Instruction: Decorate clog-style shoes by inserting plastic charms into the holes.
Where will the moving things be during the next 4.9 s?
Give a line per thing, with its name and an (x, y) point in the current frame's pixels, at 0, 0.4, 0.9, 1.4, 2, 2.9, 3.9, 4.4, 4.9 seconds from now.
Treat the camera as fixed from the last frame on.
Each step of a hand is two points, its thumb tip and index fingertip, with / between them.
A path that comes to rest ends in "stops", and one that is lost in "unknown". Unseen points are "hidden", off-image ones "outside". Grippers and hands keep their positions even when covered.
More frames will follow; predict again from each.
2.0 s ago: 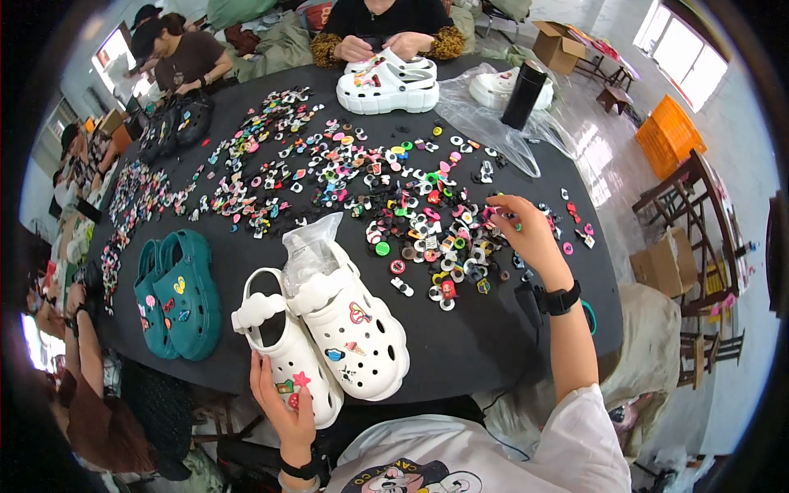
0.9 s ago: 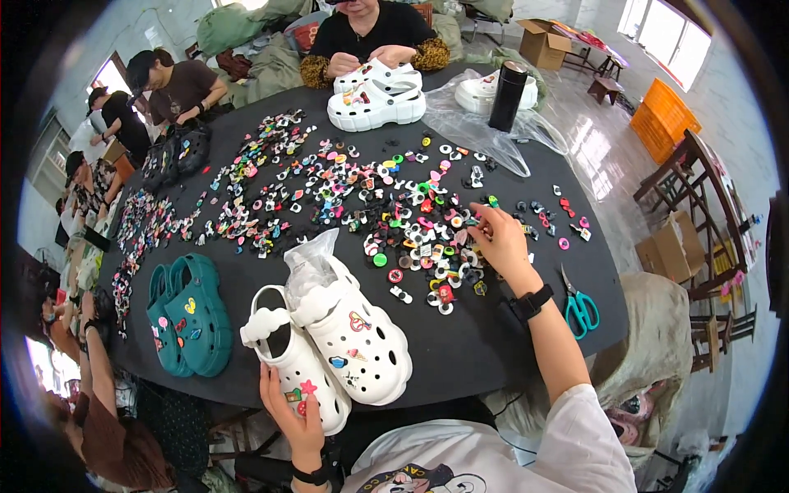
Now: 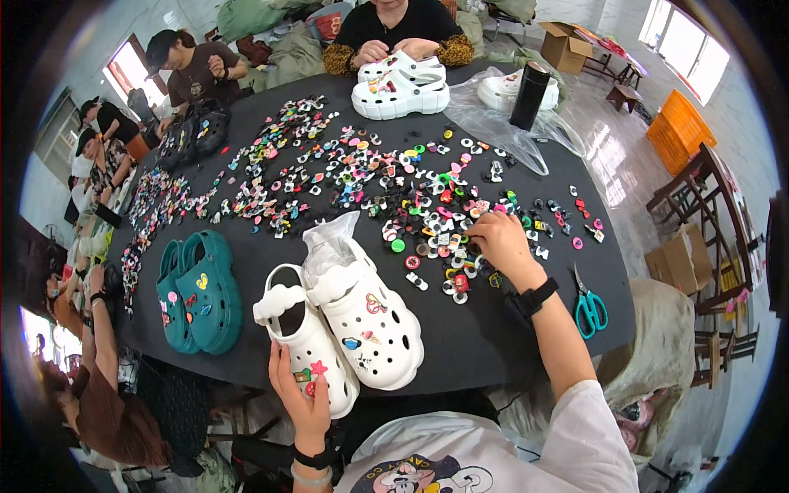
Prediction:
small pink charm: hidden hidden (487, 226) (406, 333) (372, 368) (431, 350) (401, 338) stops
left hand: (318, 377)/(285, 347) (321, 376)/(287, 346) (316, 375)/(288, 347) (288, 378)/(283, 343) (290, 378)/(282, 343) (297, 379)/(283, 345) stops
right hand: (477, 240)/(472, 236) (481, 242)/(477, 233) (489, 235)/(489, 228) (416, 337)/(403, 323) (382, 374)/(382, 351) (437, 353)/(427, 341) (406, 342)/(409, 336) (402, 339)/(407, 335) (409, 348)/(407, 339)

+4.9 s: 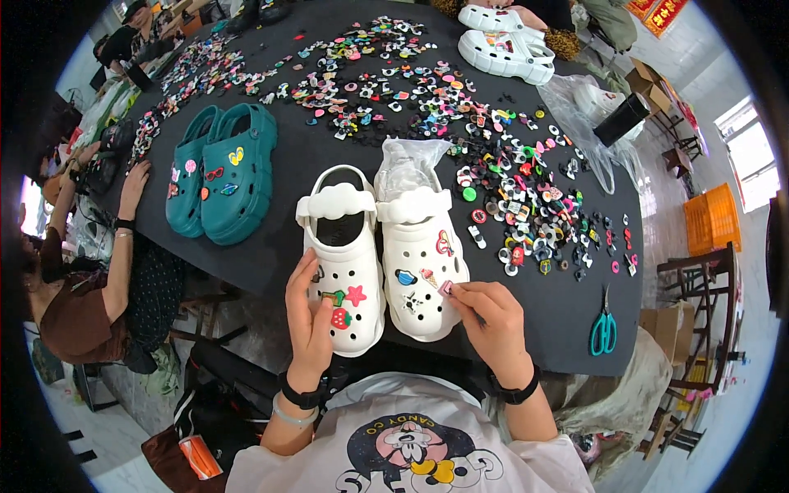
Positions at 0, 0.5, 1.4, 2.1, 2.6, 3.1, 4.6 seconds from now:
small pink charm: (446, 288) (447, 288) (427, 269) (410, 254) (403, 252) (405, 254) (409, 245)
right hand: (454, 303)/(458, 293) (459, 297)/(460, 293) (442, 277)/(442, 269) (429, 272)/(422, 263) (415, 265)/(413, 258) (417, 258)/(420, 235) (412, 258)/(410, 235)

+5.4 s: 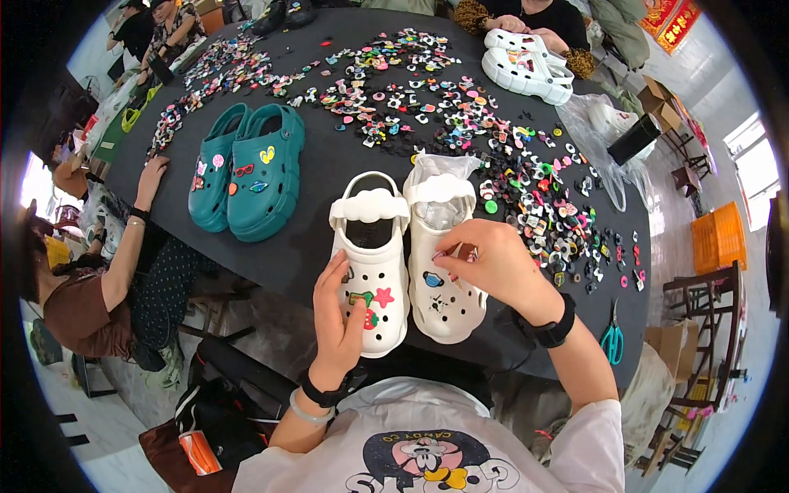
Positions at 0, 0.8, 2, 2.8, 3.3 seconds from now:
white clog with star and strawberry charms: (374, 267) (374, 268) (368, 297) stops
left hand: (359, 301)/(345, 264) (361, 303)/(349, 264) (420, 267)/(405, 242) (421, 269)/(420, 255) (423, 262)/(415, 245)
right hand: (443, 261)/(443, 250) (439, 259)/(450, 228) (433, 267)/(444, 195) (537, 316)/(556, 290) (533, 315)/(545, 297)

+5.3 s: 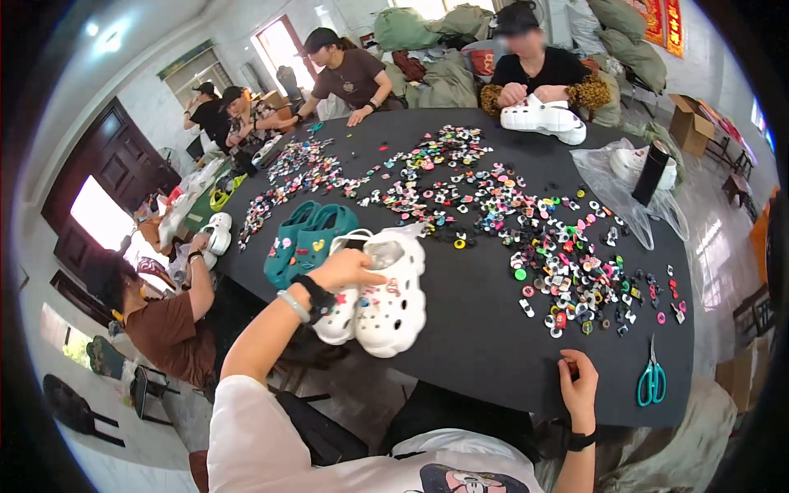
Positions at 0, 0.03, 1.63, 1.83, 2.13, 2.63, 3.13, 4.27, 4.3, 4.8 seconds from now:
white clog with star and strawberry charms: (335, 308) (332, 306) (290, 275) stops
white clog with planet and ice cream charms: (391, 296) (386, 294) hidden hidden hidden hidden (320, 279) stops
pair of pink clogs: hidden hidden outside outside outside outside (707, 445) (432, 311) stops
clear plastic shoe bag: hidden hidden outside outside outside outside (701, 455) (433, 325) stops
red plastic string: hidden hidden (669, 490) (669, 490) (669, 490) outside (709, 428) (429, 408) (429, 408) (388, 410)
left hand: (386, 281)/(361, 277) (379, 281)/(355, 277) (377, 304)/(359, 268) (387, 316)/(370, 281) (412, 324)/(399, 288) (427, 323)/(416, 285) (442, 362)/(441, 319) (368, 360)/(358, 335) (368, 365)/(358, 340) (382, 408)/(388, 399)
right hand: (565, 363)/(566, 354) (565, 362)/(566, 354) outside stops

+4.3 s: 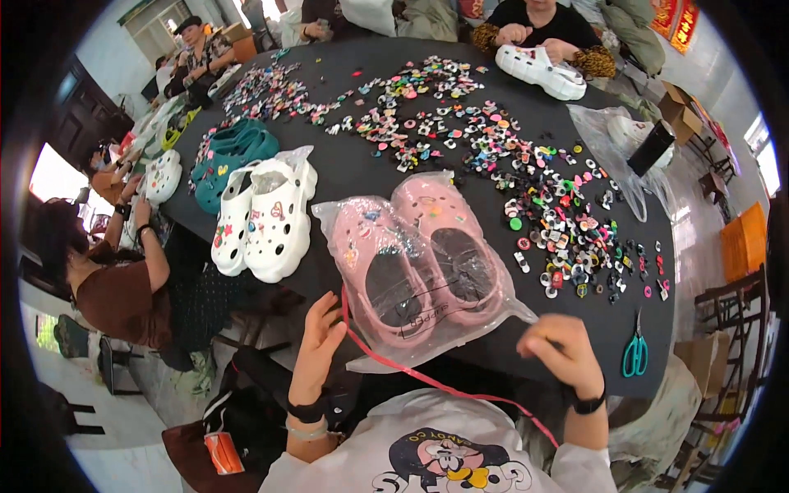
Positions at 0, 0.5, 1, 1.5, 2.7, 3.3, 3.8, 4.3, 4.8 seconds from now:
clear plastic shoe bag: (418, 274) (418, 274) (418, 274) (418, 274) (435, 284) (435, 284) (423, 274) (420, 275) (426, 282)
red plastic string: (425, 378) (370, 376) (318, 383) (263, 397) outside outside hidden hidden hidden
left hand: (344, 323)/(329, 293) (362, 373)/(366, 361) (297, 350)/(308, 351) (220, 405)/(229, 409) (398, 368)/(405, 361) (426, 375)/(432, 362) (452, 374)/(460, 354) (421, 374)/(414, 370) (405, 385)/(401, 380)
right hand: (519, 337)/(518, 343) (418, 401)/(410, 395) (442, 380)/(439, 377) (447, 408)/(440, 395) outside outside (547, 385)/(532, 386) (448, 354)/(447, 374) (540, 325)/(540, 350)

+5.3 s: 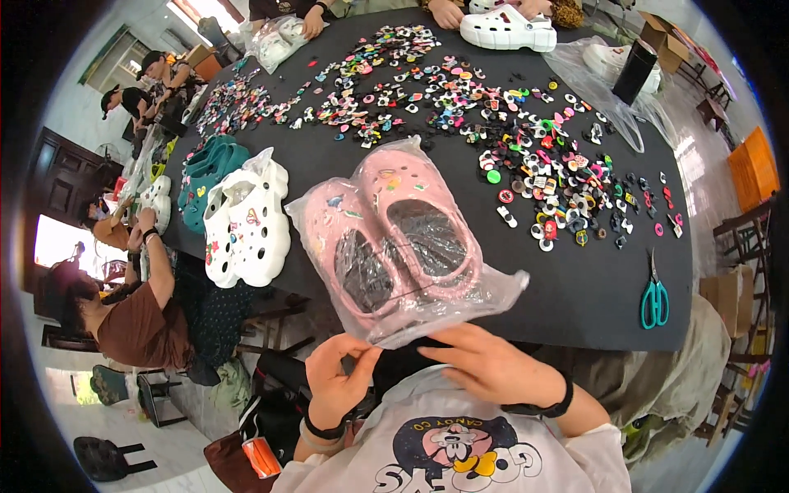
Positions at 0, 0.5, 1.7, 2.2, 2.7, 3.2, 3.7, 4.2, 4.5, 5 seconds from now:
pair of pink clogs: (391, 234) (387, 226) (452, 311) (425, 233) (408, 216) stops
clear plastic shoe bag: (397, 250) (394, 243) (328, 282) (264, 333) (280, 360) (292, 357) (352, 373) (313, 367) (370, 352) (416, 359)
left hand: (376, 350)/(365, 348) (426, 350)/(416, 350) (217, 288)/(230, 279) (198, 381)/(186, 362) (223, 411)/(217, 390) (266, 395)/(255, 371) (324, 378)/(312, 352) (347, 363)/(328, 335) (373, 346)/(368, 324) (400, 404)/(390, 355)
right hand: (445, 374)/(428, 350) (386, 273)/(390, 236) (492, 345)/(502, 330) (434, 246)/(465, 241) (438, 294)/(442, 241) (398, 380)/(386, 371) (380, 381)/(385, 379) (403, 417)/(371, 406) (403, 411)/(348, 343) (419, 389)/(411, 369)

